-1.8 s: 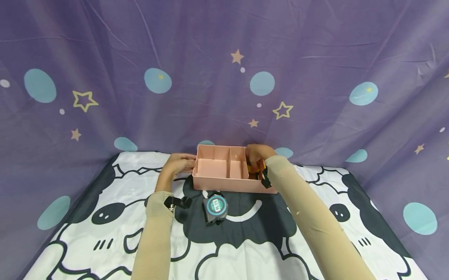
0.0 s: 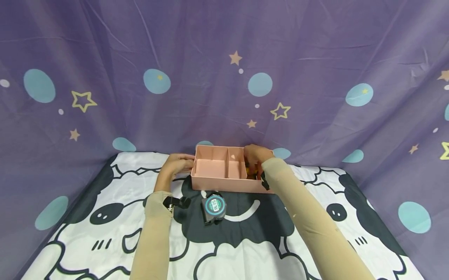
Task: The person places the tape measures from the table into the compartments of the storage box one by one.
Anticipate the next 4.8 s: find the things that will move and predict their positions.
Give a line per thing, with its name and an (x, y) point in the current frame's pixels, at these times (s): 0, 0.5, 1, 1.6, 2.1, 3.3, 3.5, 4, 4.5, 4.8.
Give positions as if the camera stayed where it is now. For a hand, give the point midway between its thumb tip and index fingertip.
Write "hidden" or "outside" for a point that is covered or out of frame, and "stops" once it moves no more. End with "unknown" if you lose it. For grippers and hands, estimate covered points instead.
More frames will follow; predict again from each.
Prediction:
right hand: (245, 170) (246, 169) (246, 168) (245, 169) (243, 167) (225, 159) (218, 163) (209, 175) (205, 190) (205, 196)

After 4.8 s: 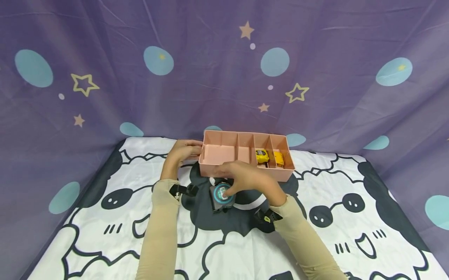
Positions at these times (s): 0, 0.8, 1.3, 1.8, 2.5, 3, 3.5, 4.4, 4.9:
right hand: (213, 186) (213, 195) (212, 197) (212, 200) stops

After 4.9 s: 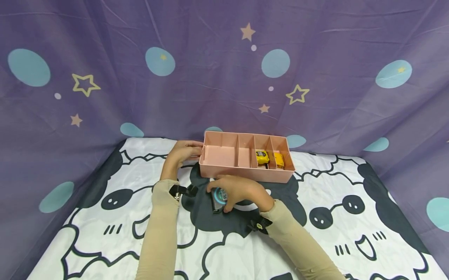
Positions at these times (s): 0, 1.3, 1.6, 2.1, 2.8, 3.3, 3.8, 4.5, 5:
gray and blue tape measure: (220, 197) (220, 196) (220, 195) (221, 194) (225, 189) (229, 182) (234, 176) (235, 173) (237, 169)
right hand: (211, 203) (211, 202) (211, 201) (212, 200) (215, 194) (217, 186) (222, 181) (222, 177) (224, 171)

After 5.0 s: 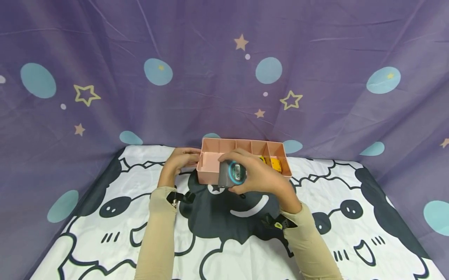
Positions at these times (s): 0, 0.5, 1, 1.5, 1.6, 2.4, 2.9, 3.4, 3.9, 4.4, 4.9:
gray and blue tape measure: (232, 173) (233, 169) (236, 158) (238, 153) (238, 153) (238, 145) (234, 146) (228, 142) (225, 140) (223, 139) (222, 139)
right hand: (220, 176) (220, 170) (225, 159) (227, 153) (227, 153) (225, 145) (221, 147) (216, 144) (213, 142) stops

